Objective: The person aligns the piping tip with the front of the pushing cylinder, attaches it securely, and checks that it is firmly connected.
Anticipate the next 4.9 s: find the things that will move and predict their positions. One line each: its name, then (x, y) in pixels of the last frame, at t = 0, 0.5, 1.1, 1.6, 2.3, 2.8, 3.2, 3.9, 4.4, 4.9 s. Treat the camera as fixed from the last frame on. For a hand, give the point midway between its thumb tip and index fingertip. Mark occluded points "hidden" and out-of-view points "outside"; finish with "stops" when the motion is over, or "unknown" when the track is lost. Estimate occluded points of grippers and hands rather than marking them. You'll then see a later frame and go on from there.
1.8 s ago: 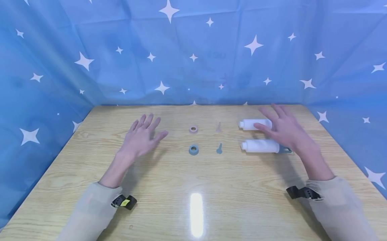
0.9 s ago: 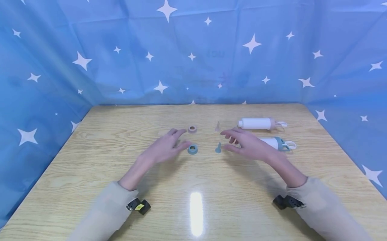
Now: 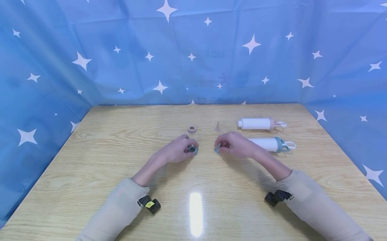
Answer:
blue coupler ring: (193, 150) (197, 145) (204, 132) (209, 135) (210, 135) (212, 138) (210, 136) (208, 136) stops
blue piping tip: (218, 149) (218, 140) (218, 130) (214, 134) (202, 133) (202, 141) (201, 140) (200, 140) stops
white piping cylinder with blue plunger: (266, 145) (266, 145) (266, 145) (266, 145) (266, 145) (266, 145) (266, 145) (260, 144) (259, 144) (249, 136)
left hand: (201, 151) (204, 146) (209, 134) (213, 137) (215, 138) (217, 141) (215, 139) (213, 139) stops
right hand: (221, 150) (222, 142) (223, 132) (219, 136) (219, 136) (220, 136) (225, 135) (256, 144) (257, 146) (245, 138)

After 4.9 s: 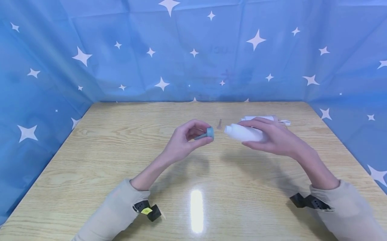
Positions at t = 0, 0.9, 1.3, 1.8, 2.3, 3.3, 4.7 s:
blue piping tip: (201, 137) (199, 131) (199, 131) (197, 132) (197, 132) (196, 131) (191, 137)
white piping cylinder with blue plunger: (254, 135) (239, 134) (239, 132) (238, 134) (238, 134) (237, 134) (232, 138)
right hand: (248, 136) (232, 135) (232, 135) (231, 135) (229, 135) (229, 134) (226, 140)

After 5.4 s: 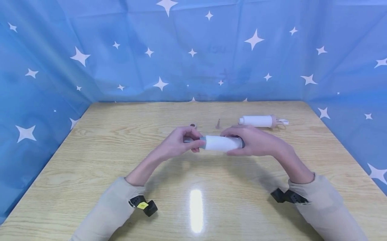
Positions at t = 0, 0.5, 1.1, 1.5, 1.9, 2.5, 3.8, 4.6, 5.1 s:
blue coupler ring: (203, 142) (201, 150) (199, 158) (198, 155) (198, 150) stops
blue piping tip: (190, 141) (190, 146) (190, 152) (190, 156) (189, 151) stops
white piping cylinder with blue plunger: (227, 143) (224, 151) (221, 158) (221, 155) (221, 148) stops
pink coupler ring: (193, 126) (193, 126) (193, 126) (193, 126) (193, 126) (193, 126) (192, 130) (204, 114) (206, 109)
pink piping tip: (218, 124) (218, 124) (218, 124) (218, 124) (218, 124) (218, 124) (218, 125) (217, 110) (216, 109)
left hand: (209, 143) (207, 151) (205, 160) (202, 154) (198, 145) (192, 129) (198, 129) (208, 114) (210, 111)
right hand: (228, 146) (233, 154) (230, 159) (229, 149) (232, 138) (229, 123) (222, 126) (220, 111) (224, 110)

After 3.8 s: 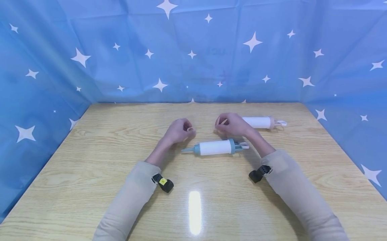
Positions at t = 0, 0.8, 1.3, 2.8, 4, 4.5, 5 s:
pink coupler ring: (191, 131) (203, 115) (205, 110) (210, 116) stops
pink piping tip: (217, 126) (216, 111) (215, 110) (200, 117) stops
left hand: (197, 130) (207, 115) (209, 112) (216, 117) stops
right hand: (221, 127) (219, 112) (223, 111) (219, 114) (234, 112) (252, 114) (257, 123)

